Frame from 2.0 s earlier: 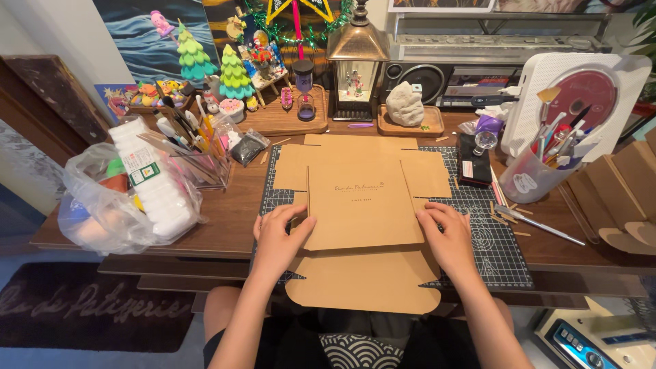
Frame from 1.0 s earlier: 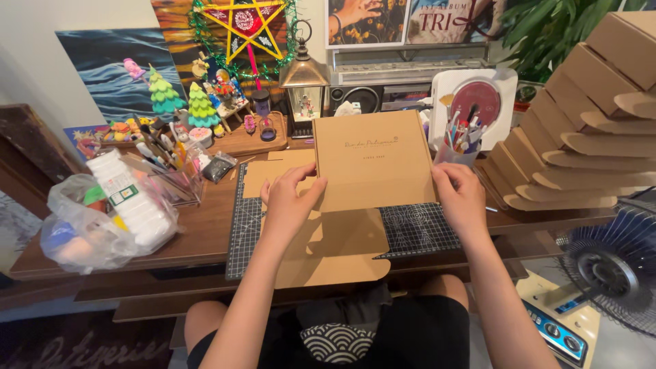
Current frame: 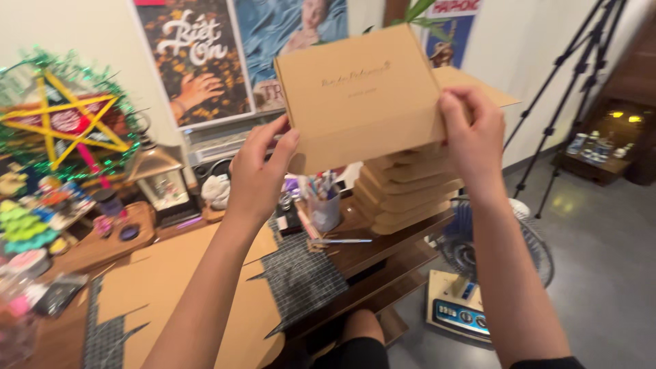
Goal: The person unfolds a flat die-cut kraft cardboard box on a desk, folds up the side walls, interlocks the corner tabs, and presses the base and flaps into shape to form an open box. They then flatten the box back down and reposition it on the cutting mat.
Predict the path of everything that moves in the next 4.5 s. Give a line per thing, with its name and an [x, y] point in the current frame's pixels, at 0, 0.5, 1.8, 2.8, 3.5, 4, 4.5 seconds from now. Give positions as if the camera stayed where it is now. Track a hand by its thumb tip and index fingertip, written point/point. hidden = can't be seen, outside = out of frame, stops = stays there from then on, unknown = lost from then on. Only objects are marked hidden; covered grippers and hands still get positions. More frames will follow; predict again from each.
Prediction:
folded kraft box with printed lid: [364, 98] [438, 55] [432, 70] hidden hidden hidden hidden
left hand: [294, 135]/[288, 119] [386, 63]/[392, 75] [342, 79]/[326, 82] [215, 312]/[197, 292] [208, 350]/[190, 330] [229, 359]/[192, 322] outside/[199, 365]
right hand: [446, 98]/[440, 96] [516, 38]/[503, 49] [485, 29]/[480, 24] [253, 270]/[254, 251] [257, 295]/[254, 282] [252, 297]/[255, 266] [258, 300]/[256, 270]

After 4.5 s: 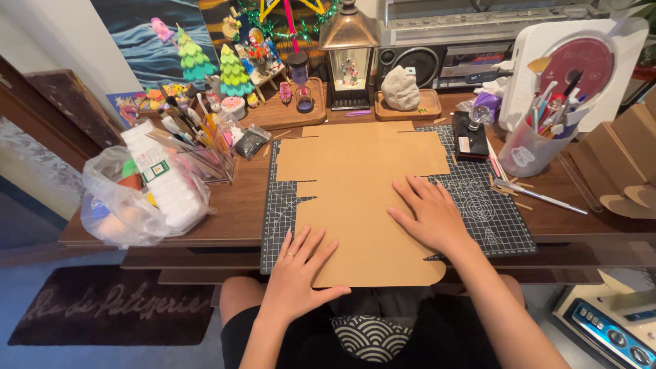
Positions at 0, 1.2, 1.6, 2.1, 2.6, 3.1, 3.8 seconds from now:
left hand: [347, 290]/[332, 244] [356, 294]/[337, 257] [353, 285]/[328, 247] [349, 283]/[328, 250] [348, 286]/[330, 255] [350, 286]/[332, 256] [322, 235]/[310, 210]
right hand: [394, 212]/[399, 183] [410, 212]/[412, 191] [405, 216]/[409, 190] [408, 214]/[413, 190] [414, 212]/[410, 193] [414, 212]/[411, 197] [418, 211]/[414, 200]

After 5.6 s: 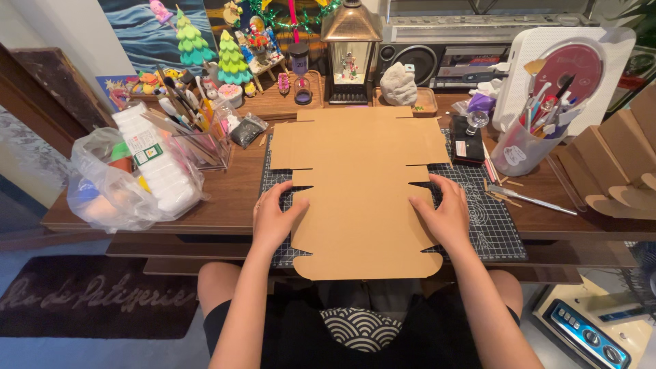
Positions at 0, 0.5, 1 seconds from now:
flat die-cut kraft cardboard sheet: [361, 184] [343, 187] [349, 185]
left hand: [306, 203]/[290, 183] [277, 184]/[278, 181] [284, 175]/[284, 172]

